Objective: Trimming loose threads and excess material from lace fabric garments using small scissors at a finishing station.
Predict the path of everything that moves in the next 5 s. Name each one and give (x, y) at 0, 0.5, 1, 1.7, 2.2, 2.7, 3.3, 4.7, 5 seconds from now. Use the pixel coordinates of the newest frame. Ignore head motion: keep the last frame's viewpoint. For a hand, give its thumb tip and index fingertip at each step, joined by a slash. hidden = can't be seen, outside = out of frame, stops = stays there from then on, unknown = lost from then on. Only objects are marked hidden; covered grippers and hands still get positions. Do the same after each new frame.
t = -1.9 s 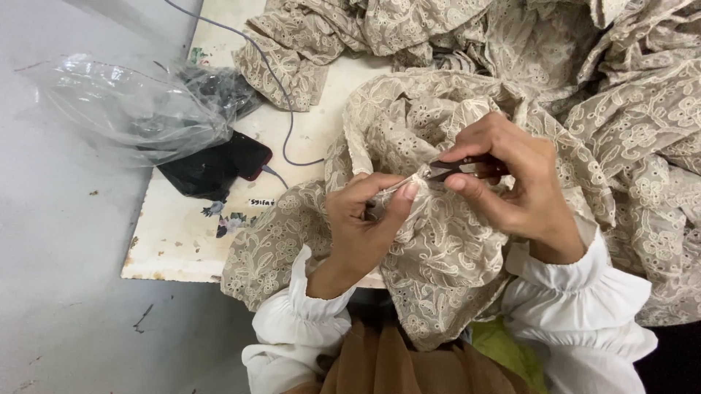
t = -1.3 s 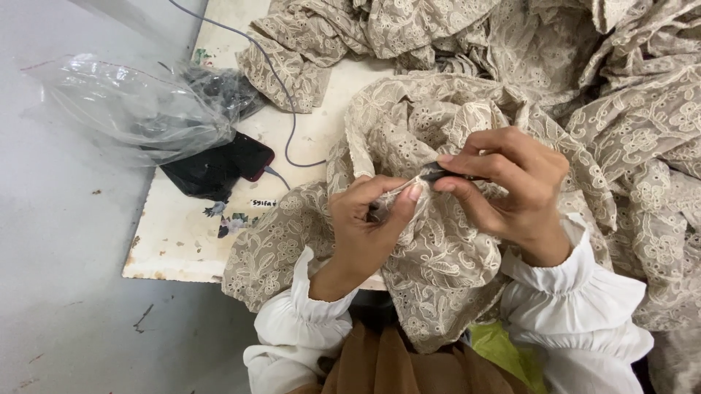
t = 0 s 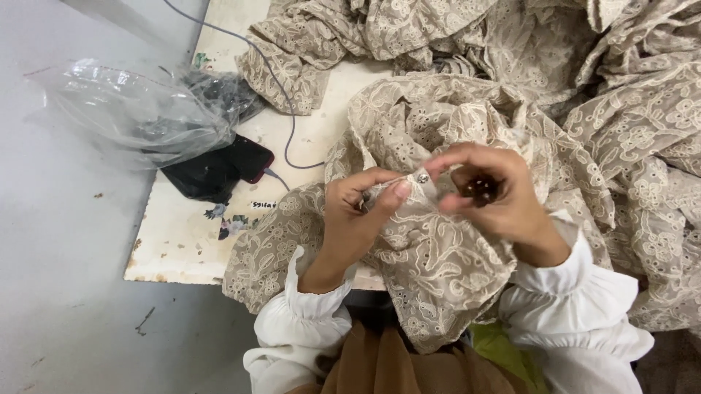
small dark thread snips: (480, 187) (588, 177) (581, 191) (572, 207) (566, 208) (551, 210) (522, 241) (448, 233) (476, 251)
beige lace garment with white label: (436, 208) (416, 196) (446, 126) (454, 180) (456, 180) (453, 174) (414, 176) (414, 194) (414, 192)
left hand: (403, 188)/(413, 181) (274, 99)/(265, 101) (260, 17)/(263, 28) (343, 208)/(355, 225) (368, 222)/(356, 214) (323, 217)/(327, 200) (436, 214)/(461, 210) (398, 247)/(409, 256) (402, 250)/(409, 256)
right hand: (449, 191)/(436, 168) (548, 190)/(528, 173) unknown

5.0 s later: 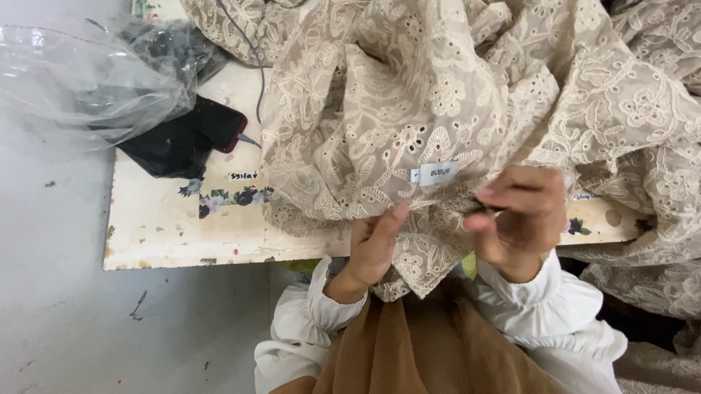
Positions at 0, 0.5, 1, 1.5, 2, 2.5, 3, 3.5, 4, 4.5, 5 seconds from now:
small dark thread snips: (490, 208) (509, 196) (458, 175) (461, 179) (456, 182) (478, 182) (501, 182) (473, 184) (524, 238) (465, 221) (490, 226)
beige lace garment with white label: (411, 142) (412, 142) (411, 141) (415, 140) (415, 142) (419, 137) (417, 140) (416, 142) (429, 143) (437, 139) (427, 145)
left hand: (401, 209)/(409, 215) (416, 209)/(405, 249) (416, 211)/(395, 249) (416, 208)/(407, 243) (420, 208)/(403, 250) (384, 181)/(403, 190) (416, 195)/(398, 234) (418, 195)/(395, 234) (399, 179)/(390, 164) (430, 181)/(456, 165) (404, 187)/(410, 179)
right hand: (454, 209)/(472, 189) (477, 188)/(465, 172) (449, 187)/(462, 166) (442, 180)/(443, 176) (443, 184)/(439, 180) (508, 214)/(503, 206) (476, 198)/(492, 168) (463, 184)/(471, 185) (504, 172)/(504, 169) (456, 188)/(452, 191) (467, 219)/(477, 191)

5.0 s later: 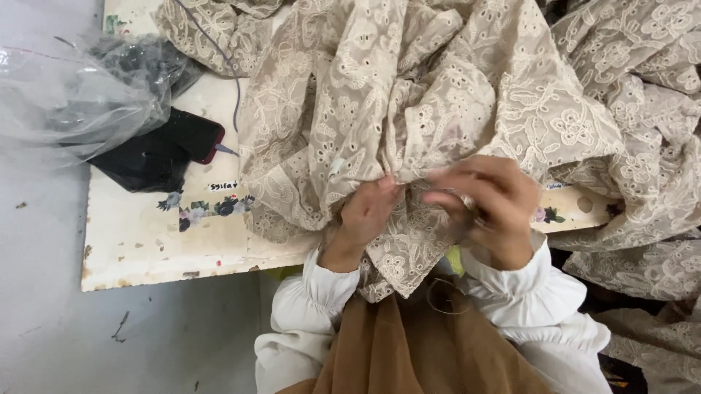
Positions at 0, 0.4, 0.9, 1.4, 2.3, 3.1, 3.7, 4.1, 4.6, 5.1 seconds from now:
small dark thread snips: (464, 222) (450, 225) (516, 201) (457, 231) (534, 240) (663, 246) (553, 48) outside outside (483, 9)
beige lace garment with white label: (405, 148) (402, 144) (409, 142) (401, 152) (417, 153) (414, 165) (420, 145) (413, 117) (391, 96) (394, 101)
left hand: (386, 189)/(390, 182) (409, 172)/(418, 153) (386, 216)/(391, 199) (432, 197)/(448, 191) (404, 174)/(413, 172) (447, 362)/(477, 331) (383, 66)/(394, 69) outside (304, 37)/outside (339, 17)/outside
right hand: (442, 217)/(451, 189) (448, 177)/(433, 176) (511, 152)/(510, 151) (471, 177)/(463, 184) (502, 215)/(484, 222) (646, 198)/(637, 208) (507, 49)/(513, 21) outside outside (455, 11)/outside

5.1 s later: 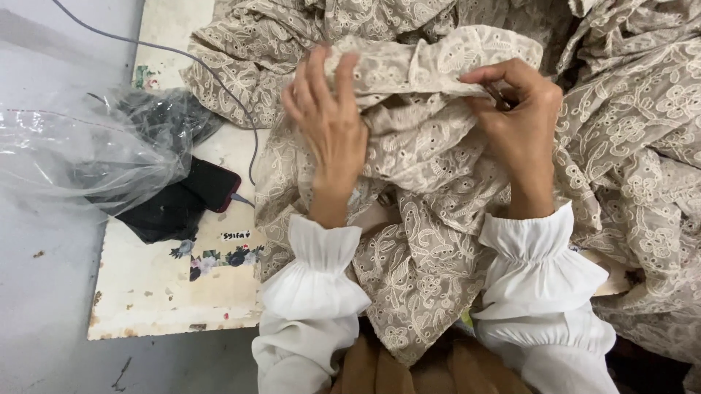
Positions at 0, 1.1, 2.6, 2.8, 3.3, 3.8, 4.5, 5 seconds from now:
small dark thread snips: (498, 96) (516, 139) (526, 122) (522, 127) (487, 154) (493, 149) (487, 143) (585, 100)
beige lace garment with white label: (411, 175) (422, 197) (422, 203) (422, 197) (412, 200) stops
left hand: (357, 95)/(351, 62) (443, 137)/(412, 124) (441, 152)/(443, 69) (426, 157)/(426, 144) (429, 156)/(433, 144) (429, 146)/(434, 130) (434, 150)/(437, 133) (435, 154)/(437, 141)
right hand: (471, 95)/(466, 85) (467, 137)/(461, 104) (481, 123)/(474, 116) (468, 132)/(470, 134) (439, 135)/(445, 138) (468, 156)/(469, 133) (449, 141)/(458, 129) (536, 76)/(539, 60)

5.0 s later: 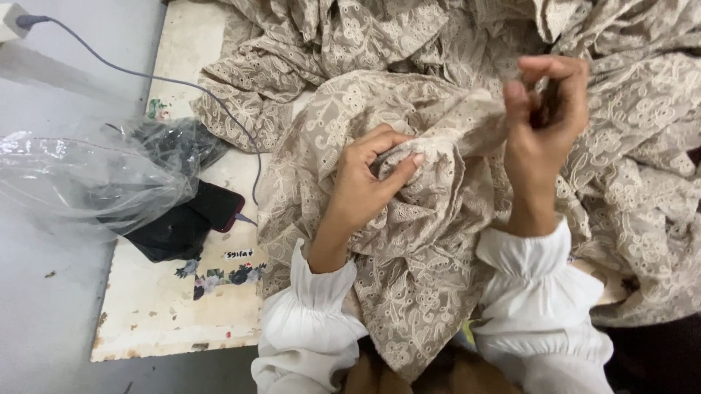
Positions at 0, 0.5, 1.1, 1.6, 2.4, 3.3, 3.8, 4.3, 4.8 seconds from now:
small dark thread snips: (544, 107) (464, 138) (469, 139) (480, 142) (471, 151) (544, 118) (585, 123) (468, 139) (613, 85)
beige lace garment with white label: (400, 202) (400, 205) (398, 203) (397, 202) (400, 201) (408, 195) (415, 192) (418, 183) (435, 181)
left hand: (418, 160)/(419, 149) (420, 158)/(422, 152) (414, 151)/(416, 144) (414, 153)/(416, 144) (420, 158)/(420, 141) (335, 99)/(353, 100) (309, 104)/(327, 103) (309, 128)/(280, 117) (292, 109)/(302, 107)
right hand: (501, 89)/(501, 75) (439, 145)/(443, 126) (440, 143)/(449, 128) (440, 146)/(446, 119) (435, 138)/(435, 137) (484, 113)/(499, 91) (543, 107)/(538, 116) (441, 139)/(433, 109) (591, 77)/(588, 55)

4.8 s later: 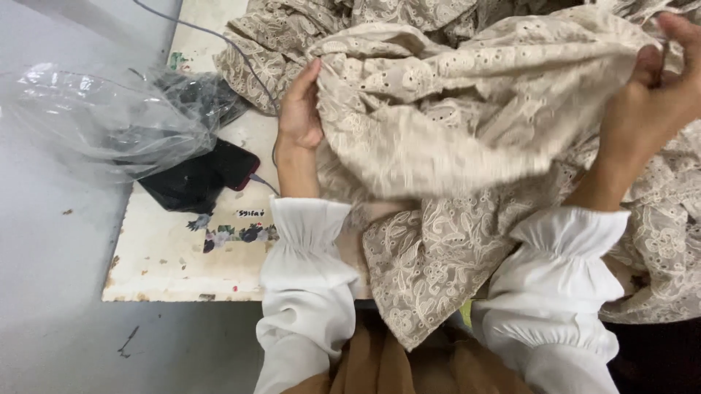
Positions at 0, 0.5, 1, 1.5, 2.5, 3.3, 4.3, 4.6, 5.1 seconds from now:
small dark thread snips: (665, 63) (579, 90) (588, 94) (556, 184) (639, 88) (552, 156) (507, 170) (500, 176) (549, 144)
beige lace garment with white label: (460, 153) (459, 164) (464, 174) (444, 157) (460, 171) (461, 176) (460, 184) (458, 184) (463, 186)
left hand: (321, 65)/(332, 65) (330, 100)/(319, 52) (424, 110)/(425, 111) (316, 62)/(325, 51) (434, 119)/(432, 102) (413, 140)/(403, 142) (445, 158)/(431, 99) (420, 122)/(416, 126) (437, 135)/(438, 144)
right hand: (642, 54)/(644, 28) (530, 81)/(532, 99) (544, 57)/(557, 54) (499, 181)/(495, 178) (594, 51)/(614, 2) (524, 109)/(533, 120) (474, 143)/(489, 123) (452, 159)/(467, 143) (507, 113)/(501, 126)

